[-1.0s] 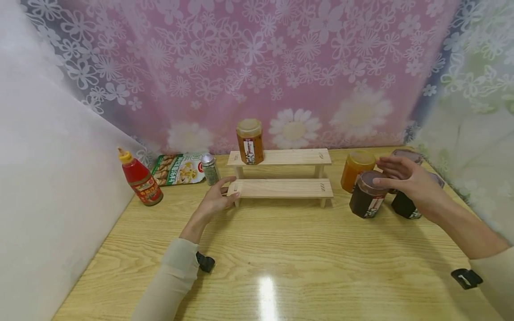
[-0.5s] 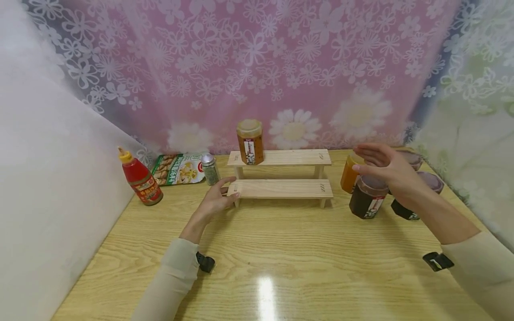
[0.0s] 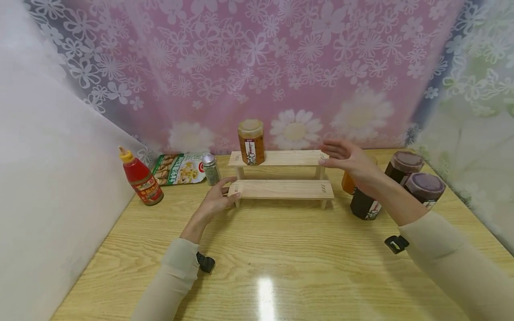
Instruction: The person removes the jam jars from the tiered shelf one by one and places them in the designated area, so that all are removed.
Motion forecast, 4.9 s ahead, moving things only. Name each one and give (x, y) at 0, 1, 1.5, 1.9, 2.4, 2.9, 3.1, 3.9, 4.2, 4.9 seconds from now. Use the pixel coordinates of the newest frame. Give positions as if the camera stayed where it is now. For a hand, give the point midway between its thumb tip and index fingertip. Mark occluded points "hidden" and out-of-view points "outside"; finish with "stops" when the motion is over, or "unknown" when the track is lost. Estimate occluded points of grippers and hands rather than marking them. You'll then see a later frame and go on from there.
amber jam jar with pale lid: (252, 143) (252, 143) (252, 143) (252, 142) (253, 143) (261, 147) (266, 150) (298, 163) (313, 173) (351, 207)
right hand: (327, 150) (270, 144) (255, 140) (254, 141) (256, 142) (264, 147) (268, 150) (300, 162) (314, 172) (353, 203)

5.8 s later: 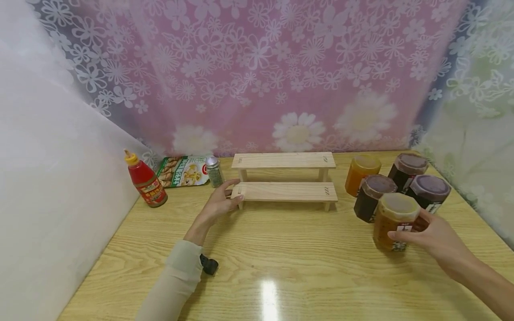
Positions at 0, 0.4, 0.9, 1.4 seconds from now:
amber jam jar with pale lid: (394, 222) (405, 221) (413, 221) (412, 220)
right hand: (397, 220) (405, 219) (412, 217) (411, 214)

